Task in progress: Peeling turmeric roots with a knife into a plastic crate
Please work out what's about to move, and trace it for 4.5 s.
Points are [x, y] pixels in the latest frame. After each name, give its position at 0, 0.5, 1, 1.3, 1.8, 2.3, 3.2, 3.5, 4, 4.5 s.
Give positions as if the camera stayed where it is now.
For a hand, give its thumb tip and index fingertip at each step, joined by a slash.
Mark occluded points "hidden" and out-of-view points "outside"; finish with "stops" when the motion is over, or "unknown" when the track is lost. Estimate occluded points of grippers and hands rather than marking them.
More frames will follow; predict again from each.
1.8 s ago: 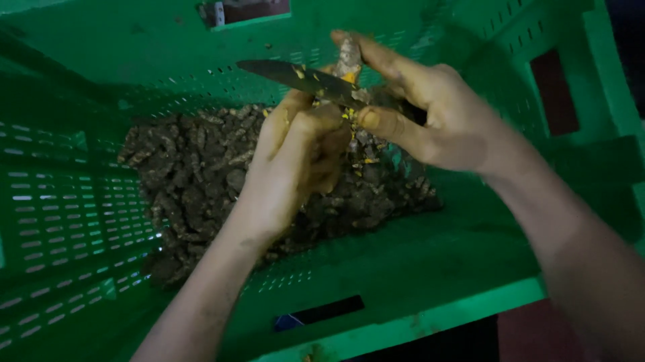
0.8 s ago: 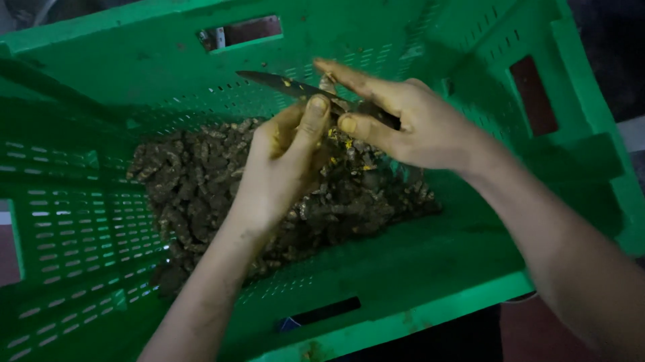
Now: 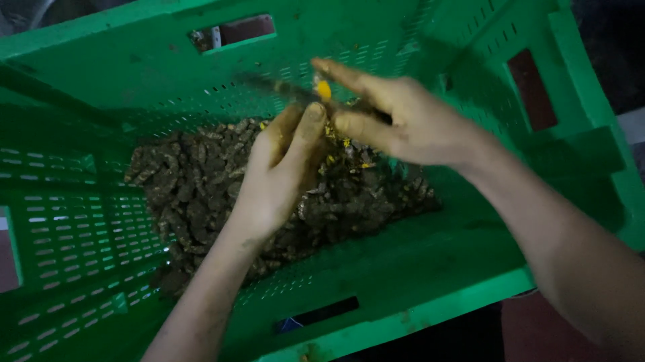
kitchen knife: [312, 99] [303, 113] [311, 92] [311, 97] [310, 90] [305, 100] [310, 93] [316, 81] [341, 75] [304, 108]
turmeric root: [321, 97] [310, 93] [315, 86] [313, 81] [316, 83] [315, 80] [318, 89] [319, 94] [316, 91] [312, 91]
left hand: [317, 117]/[326, 135] [323, 141]/[312, 78] [311, 124]/[313, 98] [305, 121]/[303, 86] [307, 124]/[310, 92] [307, 121]/[311, 72] [315, 123]/[328, 106] [309, 121]/[310, 92] [303, 120]/[317, 96] [305, 124]/[319, 120]
right hand: [339, 122]/[316, 66] [335, 135]/[314, 52] [341, 121]/[328, 58] [336, 126]/[325, 52] [340, 125]/[330, 52] [338, 133]/[332, 50] [338, 128]/[332, 56] [343, 107]/[331, 60] [356, 89]/[360, 42] [324, 126]/[322, 50]

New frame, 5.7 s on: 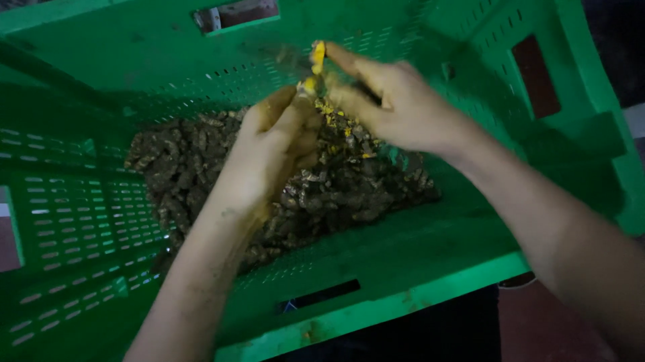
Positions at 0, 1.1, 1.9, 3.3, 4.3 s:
kitchen knife: [317, 72] [310, 92] [327, 59] [317, 70] [328, 53]
turmeric root: [313, 74] [320, 80] [313, 91] [310, 97] [309, 100]
left hand: [302, 99]/[307, 92] [313, 117]/[315, 94] [309, 109]/[308, 92] [306, 113]/[307, 97] [311, 119]/[316, 118]
right hand: [337, 97]/[327, 44] [337, 115]/[339, 65] [343, 86]/[353, 25] [338, 94]/[349, 36] [344, 85]/[354, 64]

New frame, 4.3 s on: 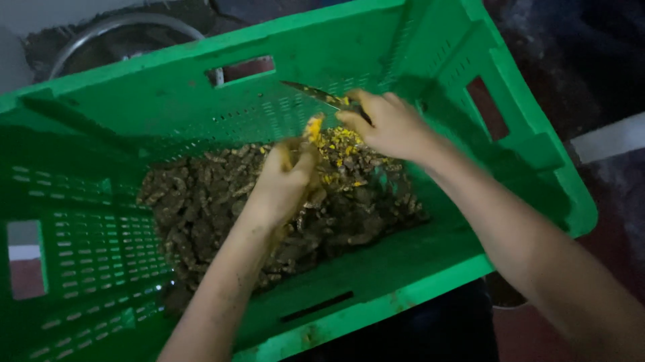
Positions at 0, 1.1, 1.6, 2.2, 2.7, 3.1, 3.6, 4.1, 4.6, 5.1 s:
kitchen knife: [328, 100] [343, 95] [327, 129] [346, 117] [312, 135] [311, 137] [328, 114] [314, 136] [322, 129] [315, 138]
turmeric root: [311, 136] [324, 137] [324, 136] [324, 138] [316, 136] [316, 138] [315, 137] [319, 142] [316, 146] [322, 141]
left hand: [313, 150]/[317, 150] [316, 146]/[321, 145] [323, 156]/[323, 144] [321, 151]/[319, 139] [316, 149]/[319, 142] [315, 153]/[316, 140] [324, 142]/[326, 148] [319, 156]/[315, 151] [320, 156]/[312, 151] [316, 150]/[316, 165]
right hand: [340, 124]/[348, 108] [341, 116]/[344, 113] [344, 140]/[333, 114] [347, 122]/[334, 107] [332, 148]/[323, 107] [336, 152]/[322, 115] [346, 131]/[336, 111] [339, 147]/[328, 116] [339, 144]/[329, 117] [337, 153]/[327, 115]

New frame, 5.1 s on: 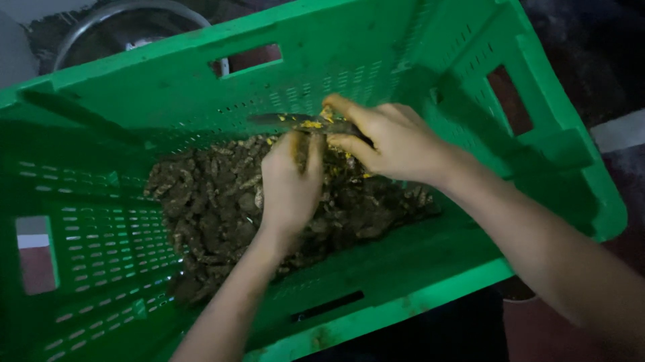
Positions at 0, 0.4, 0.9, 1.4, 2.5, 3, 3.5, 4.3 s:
kitchen knife: [312, 125] [322, 109] [312, 131] [325, 100] [314, 116] [315, 129] [336, 88] [311, 114]
turmeric root: [321, 127] [312, 130] [321, 126] [324, 129] [329, 124] [323, 113] [314, 119] [308, 106]
left hand: [314, 138]/[316, 153] [317, 137]/[318, 131] [319, 147]/[318, 145] [324, 138]/[324, 133] [327, 158]/[323, 147] [324, 152]/[316, 138] [325, 146]/[313, 131] [317, 130]/[292, 110]
right hand: [338, 140]/[325, 98] [340, 133]/[329, 81] [337, 151]/[314, 89] [346, 124]/[330, 97] [332, 137]/[331, 99] [340, 148]/[330, 98] [354, 112]/[346, 74] [337, 117]/[345, 99]

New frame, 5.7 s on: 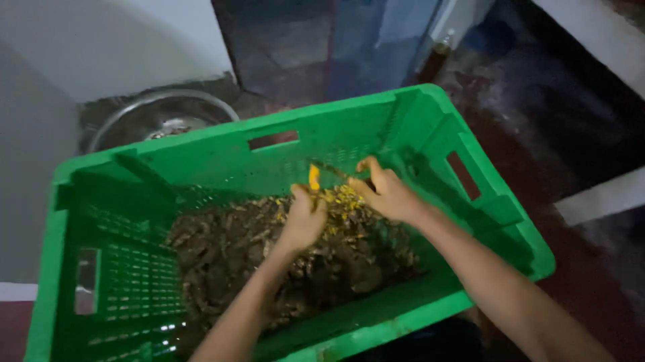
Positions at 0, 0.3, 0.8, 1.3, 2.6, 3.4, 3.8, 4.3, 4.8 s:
kitchen knife: [341, 175] [324, 194] [349, 156] [349, 165] [325, 188] [327, 184] [327, 183] [348, 163] [332, 185]
turmeric root: [314, 184] [328, 183] [331, 185] stops
left hand: [326, 201]/[295, 185] [324, 203]/[323, 204] [336, 199]/[336, 194] [335, 193]/[338, 191] [330, 194]/[334, 195] [329, 198]/[338, 191] [336, 200]/[337, 190] [330, 202]/[336, 195] [327, 200]/[338, 202]
right hand: [349, 186]/[357, 174] [342, 202]/[337, 168] [358, 174]/[364, 161] [355, 179]/[362, 163] [346, 198]/[353, 182] [346, 192]/[358, 175] [347, 196]/[360, 179] [362, 179]/[375, 166] [352, 192]/[364, 178]

